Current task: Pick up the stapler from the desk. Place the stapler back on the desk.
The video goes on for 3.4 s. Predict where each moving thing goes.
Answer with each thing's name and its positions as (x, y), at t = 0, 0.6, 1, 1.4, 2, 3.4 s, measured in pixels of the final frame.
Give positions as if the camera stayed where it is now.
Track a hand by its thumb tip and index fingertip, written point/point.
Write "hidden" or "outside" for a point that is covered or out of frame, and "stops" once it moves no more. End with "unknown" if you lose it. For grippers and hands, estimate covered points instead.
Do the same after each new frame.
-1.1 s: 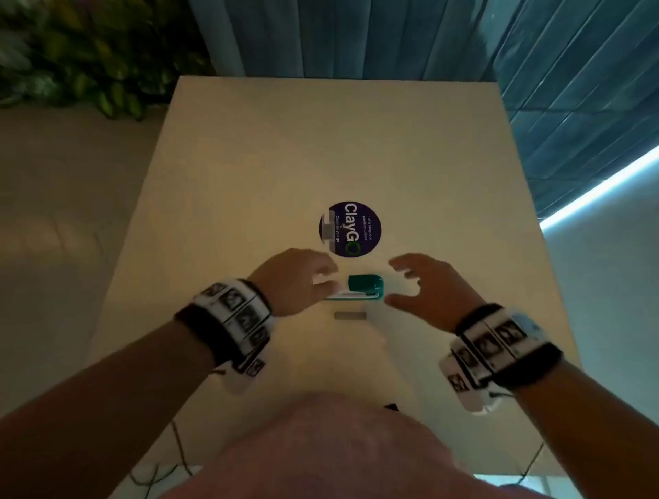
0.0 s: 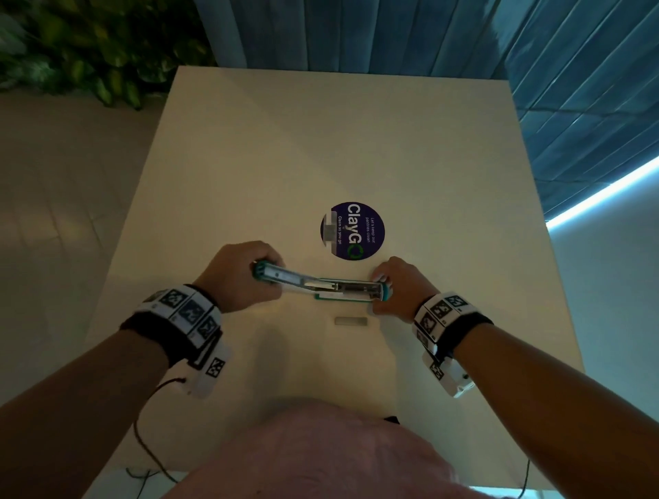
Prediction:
teal and white stapler: (332, 287) (326, 289) (328, 291) (326, 290) (325, 291) (364, 292)
strip of metal staples: (350, 321) (350, 321) (354, 305) (358, 288) hidden hidden
left hand: (278, 293)/(280, 272) (272, 296)/(274, 284) (271, 296)/(275, 283) (271, 297)/(275, 284) (270, 298)/(275, 286) (365, 298)/(368, 281)
right hand: (370, 311)/(373, 283) (346, 337)/(344, 313) (348, 327)/(337, 319) (357, 287)/(353, 287) (357, 284)/(351, 289) (373, 308)/(375, 284)

